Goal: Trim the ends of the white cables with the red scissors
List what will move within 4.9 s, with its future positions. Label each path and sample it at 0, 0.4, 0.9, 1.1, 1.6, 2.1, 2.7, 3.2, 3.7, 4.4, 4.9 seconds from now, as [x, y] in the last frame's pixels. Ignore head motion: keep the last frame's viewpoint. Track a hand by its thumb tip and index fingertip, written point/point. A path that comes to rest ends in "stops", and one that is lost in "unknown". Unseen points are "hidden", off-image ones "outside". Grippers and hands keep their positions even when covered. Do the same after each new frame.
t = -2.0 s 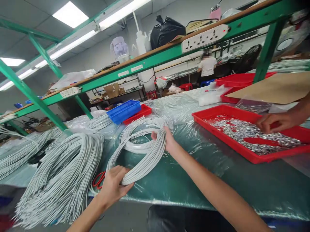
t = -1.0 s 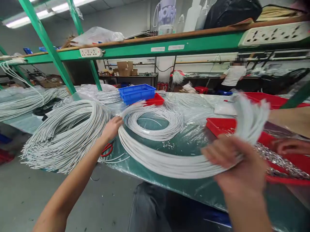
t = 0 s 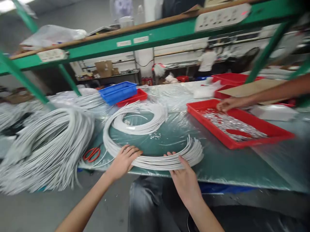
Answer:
long bundle of white cables: [138, 160] [138, 168] [139, 173] [139, 173] [139, 173] [139, 173] [139, 173] [139, 173] [139, 173] [139, 173] [132, 173]
left hand: [134, 161]/[143, 153] [135, 165]/[137, 152] [147, 139]/[149, 135] [148, 141]/[153, 136] [141, 120]/[146, 118] [140, 122]/[144, 122] [136, 121]/[141, 120] [137, 120]/[139, 120] [137, 120]/[139, 120] [141, 123]/[144, 124] [139, 173]/[142, 165]
right hand: [176, 157]/[176, 156] [192, 189]/[193, 206] [162, 132]/[158, 132] [161, 132]/[157, 133] [151, 140]/[155, 133] [152, 136]/[156, 136] [153, 130]/[162, 135] [207, 107]/[214, 112] [215, 110]/[220, 110] [197, 112]/[202, 113] [159, 147]/[161, 151]

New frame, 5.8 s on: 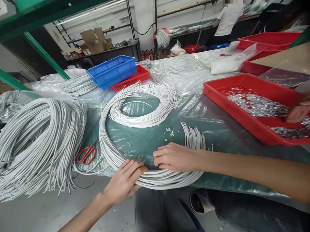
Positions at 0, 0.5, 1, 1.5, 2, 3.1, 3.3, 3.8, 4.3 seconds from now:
long bundle of white cables: [136, 173] [133, 171] [123, 168] stops
left hand: [143, 179]/[147, 170] [148, 184]/[145, 167] [129, 104]/[137, 112] [126, 103]/[132, 113] [127, 103]/[132, 114] [129, 104]/[133, 115] [129, 104]/[133, 115] [132, 104]/[134, 116] [133, 105]/[135, 116]
right hand: [159, 165]/[159, 166] [165, 132]/[166, 130] [162, 132]/[168, 127] [163, 129]/[170, 130] [219, 90]/[222, 99] [235, 87]/[233, 87] [184, 121]/[182, 120] [179, 128]/[179, 130] [174, 127]/[174, 129]

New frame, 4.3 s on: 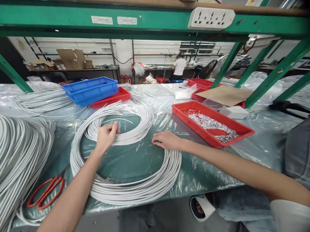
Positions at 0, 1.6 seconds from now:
right hand: [155, 142]/[155, 143] [179, 130]/[177, 127]

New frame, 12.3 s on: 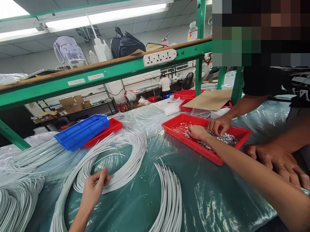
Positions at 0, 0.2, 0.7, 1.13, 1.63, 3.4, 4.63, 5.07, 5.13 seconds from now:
left hand: [109, 167]/[109, 182] [109, 168]/[109, 182] [109, 169]/[109, 182] [109, 167]/[111, 182] [110, 168]/[109, 183] [108, 167]/[113, 181] outside outside outside

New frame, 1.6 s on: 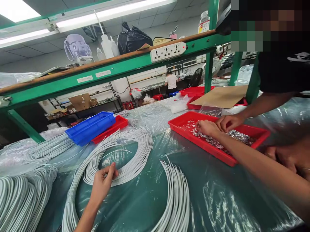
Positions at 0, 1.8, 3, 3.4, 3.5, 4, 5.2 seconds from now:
red-handled scissors: outside outside outside outside outside outside [148, 170]
left hand: [116, 163]/[115, 177] [114, 162]/[119, 175] outside outside outside outside/[58, 231] [152, 176]/[150, 172]

